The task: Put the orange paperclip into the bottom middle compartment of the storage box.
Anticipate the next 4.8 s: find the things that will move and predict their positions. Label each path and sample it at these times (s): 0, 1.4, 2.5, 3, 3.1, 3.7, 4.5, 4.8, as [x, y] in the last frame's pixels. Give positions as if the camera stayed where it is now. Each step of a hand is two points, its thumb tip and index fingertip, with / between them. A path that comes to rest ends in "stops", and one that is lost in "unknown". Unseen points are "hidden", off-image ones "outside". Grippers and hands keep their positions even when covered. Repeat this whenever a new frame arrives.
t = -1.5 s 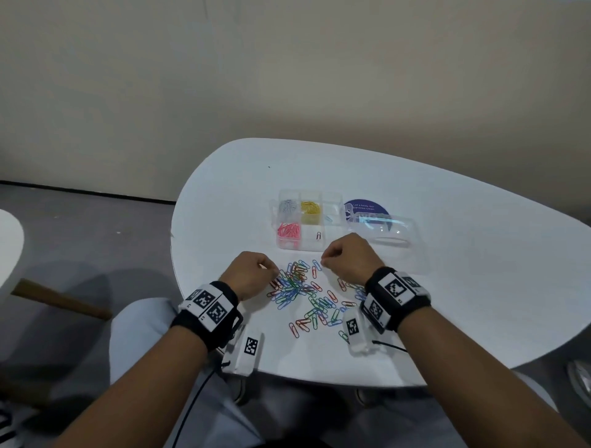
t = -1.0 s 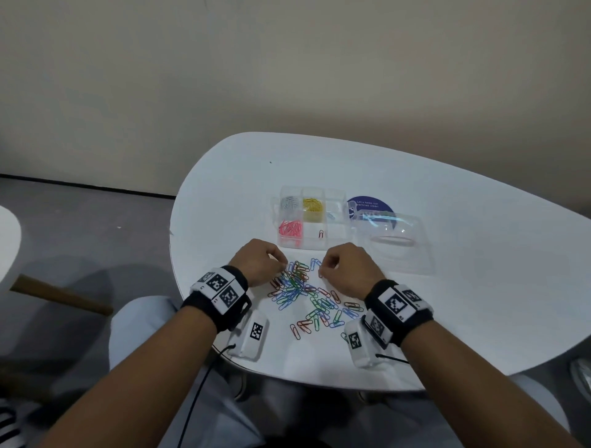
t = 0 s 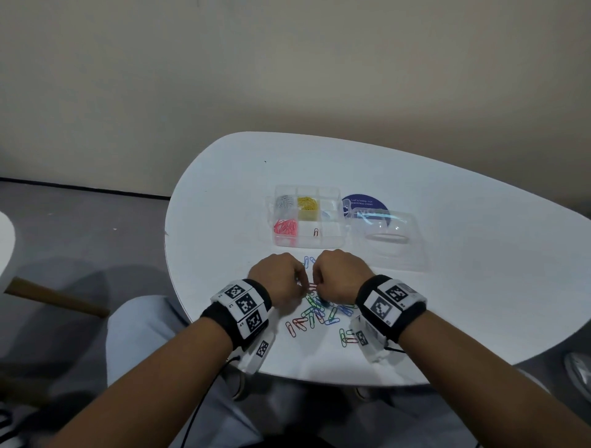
left hand: [304, 290]/[308, 289] [311, 257]/[321, 260] [322, 286]/[324, 289] [311, 280]/[310, 288] [313, 277]/[310, 283] [309, 258]/[307, 265] [312, 248]/[311, 258] [307, 242]/[317, 254]
right hand: [326, 289]/[319, 287] [310, 261]/[318, 258] [347, 265]/[343, 270] [338, 277]/[332, 282] [340, 271]/[335, 276] [338, 277]/[335, 280] [318, 253]/[318, 252] [304, 254]/[308, 253]

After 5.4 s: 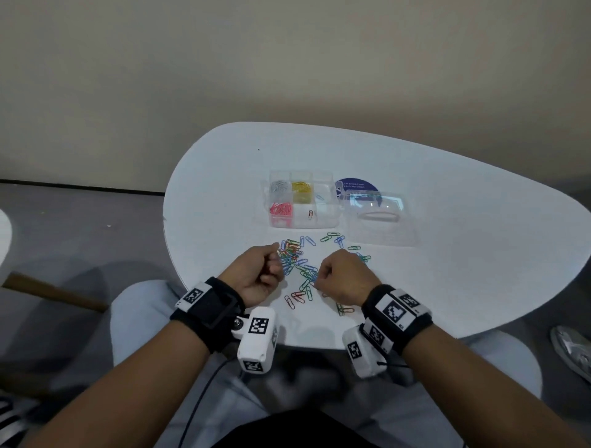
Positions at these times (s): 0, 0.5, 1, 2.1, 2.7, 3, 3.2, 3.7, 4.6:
left hand: [280, 247]/[269, 256] [287, 236]/[285, 258] [292, 301]/[296, 292] [287, 248]/[290, 250] [241, 235]/[253, 232] [255, 244]/[258, 258] [260, 262]/[260, 265] [271, 266]/[261, 275] [313, 199]/[309, 205]
right hand: [319, 281]/[321, 288] [324, 285]/[325, 291] [305, 293]/[293, 292] [279, 252]/[278, 254] [292, 254]/[284, 254] [265, 263]/[272, 257] [268, 261]/[273, 254] [305, 232]/[304, 236] [331, 199]/[330, 202]

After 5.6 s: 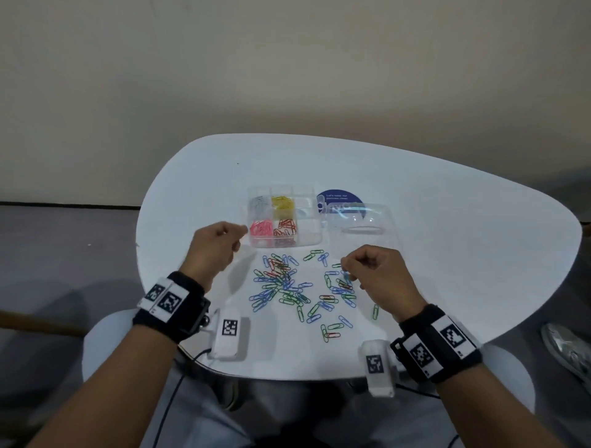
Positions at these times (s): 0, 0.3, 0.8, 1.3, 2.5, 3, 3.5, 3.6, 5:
left hand: [242, 228]/[246, 234] [268, 268]/[271, 267] [263, 273]/[261, 280] [271, 243]/[268, 253] [258, 238]/[260, 243] [255, 250]/[261, 258] [281, 272]/[296, 282] [288, 276]/[294, 287] [311, 289]/[307, 292]
right hand: [345, 260]/[345, 267] [285, 264]/[283, 270] [295, 273]/[299, 276] [293, 276]/[291, 279] [290, 269]/[283, 275] [299, 280]/[294, 284] [278, 284]/[283, 280] [291, 268]/[294, 270] [338, 295]/[329, 301]

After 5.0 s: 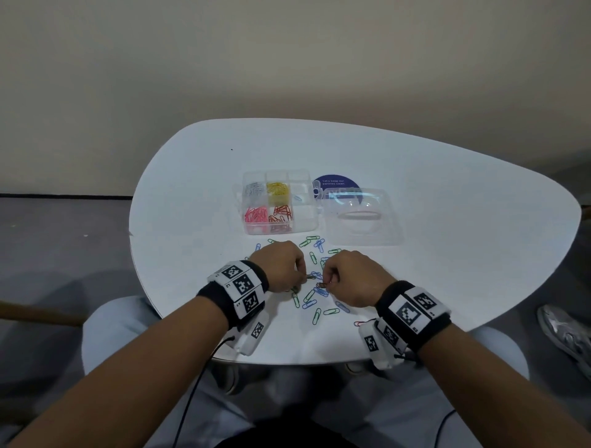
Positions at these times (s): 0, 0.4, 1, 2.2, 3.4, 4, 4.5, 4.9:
bunch of orange paperclips: hidden hidden hidden hidden hidden hidden [323, 279] [312, 274]
left hand: [307, 276]/[303, 279] [304, 268]/[295, 267] [293, 243]/[288, 254] [310, 241]/[306, 253] [318, 252]/[330, 257] [326, 254]/[335, 260] [335, 249]/[339, 266] [319, 245]/[304, 259]
right hand: [334, 280]/[326, 286] [330, 280]/[326, 279] [318, 267]/[320, 268] [354, 234]/[355, 238] [360, 264]/[359, 268] [362, 270]/[363, 272] [339, 267]/[346, 268] [366, 329]/[371, 328]

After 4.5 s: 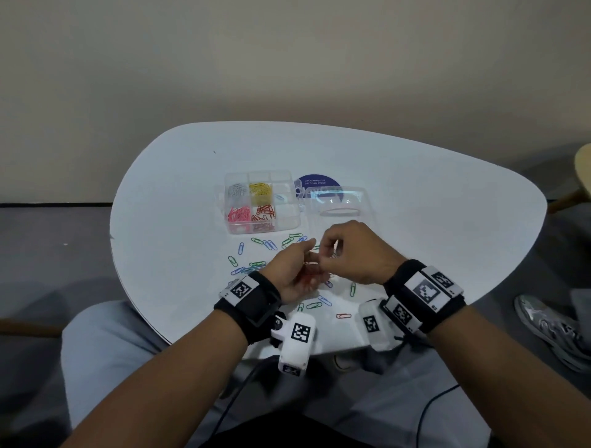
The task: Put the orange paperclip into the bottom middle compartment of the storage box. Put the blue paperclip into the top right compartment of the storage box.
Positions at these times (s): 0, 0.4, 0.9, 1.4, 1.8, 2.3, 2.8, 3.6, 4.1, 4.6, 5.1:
bunch of orange paperclips: [307, 275] [296, 271] [282, 265] [271, 236] [263, 213] stops
bunch of blue paperclips: hidden hidden hidden [241, 280] [241, 280] [241, 280] [241, 280] [239, 277] [248, 262] [275, 248] [269, 254]
left hand: [316, 245]/[320, 261] [300, 242]/[285, 255] [286, 239]/[290, 245] [253, 164]/[250, 179] [256, 161]/[269, 172] [257, 263]/[258, 254] [240, 304]/[236, 270] [235, 286]/[232, 287] [242, 265]/[245, 264] [273, 255]/[269, 257] [261, 250]/[266, 247]
right hand: [319, 261]/[326, 262] [347, 321]/[352, 319] [307, 262]/[313, 262] [322, 223]/[328, 231] [338, 242]/[343, 250] [333, 241]/[336, 246] [273, 274]/[274, 276] [245, 273]/[242, 272] [270, 244]/[270, 247] [279, 247]/[279, 248] [279, 248]/[280, 253]

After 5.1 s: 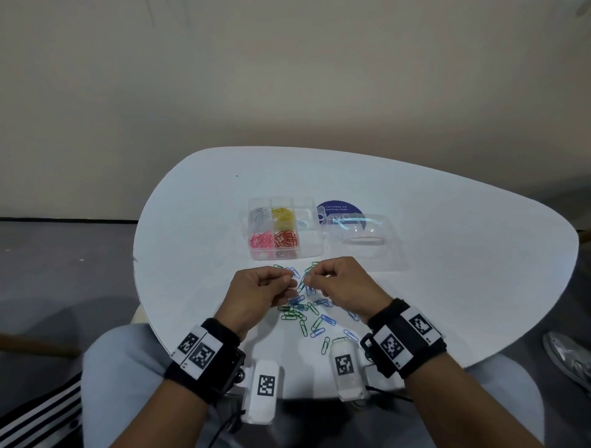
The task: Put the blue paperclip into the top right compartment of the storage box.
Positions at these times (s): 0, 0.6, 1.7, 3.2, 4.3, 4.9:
bunch of blue paperclips: [295, 284] [302, 282] [284, 293] hidden hidden hidden
left hand: [288, 279]/[292, 276] [299, 283]/[302, 276] [285, 270]/[294, 274] [262, 301]/[253, 307] [265, 293]/[262, 296] [263, 298]/[258, 298]
right hand: [306, 277]/[307, 283] [302, 275]/[309, 281] [291, 266]/[294, 270] [274, 277]/[273, 279] [301, 267]/[300, 274] [298, 268]/[292, 270]

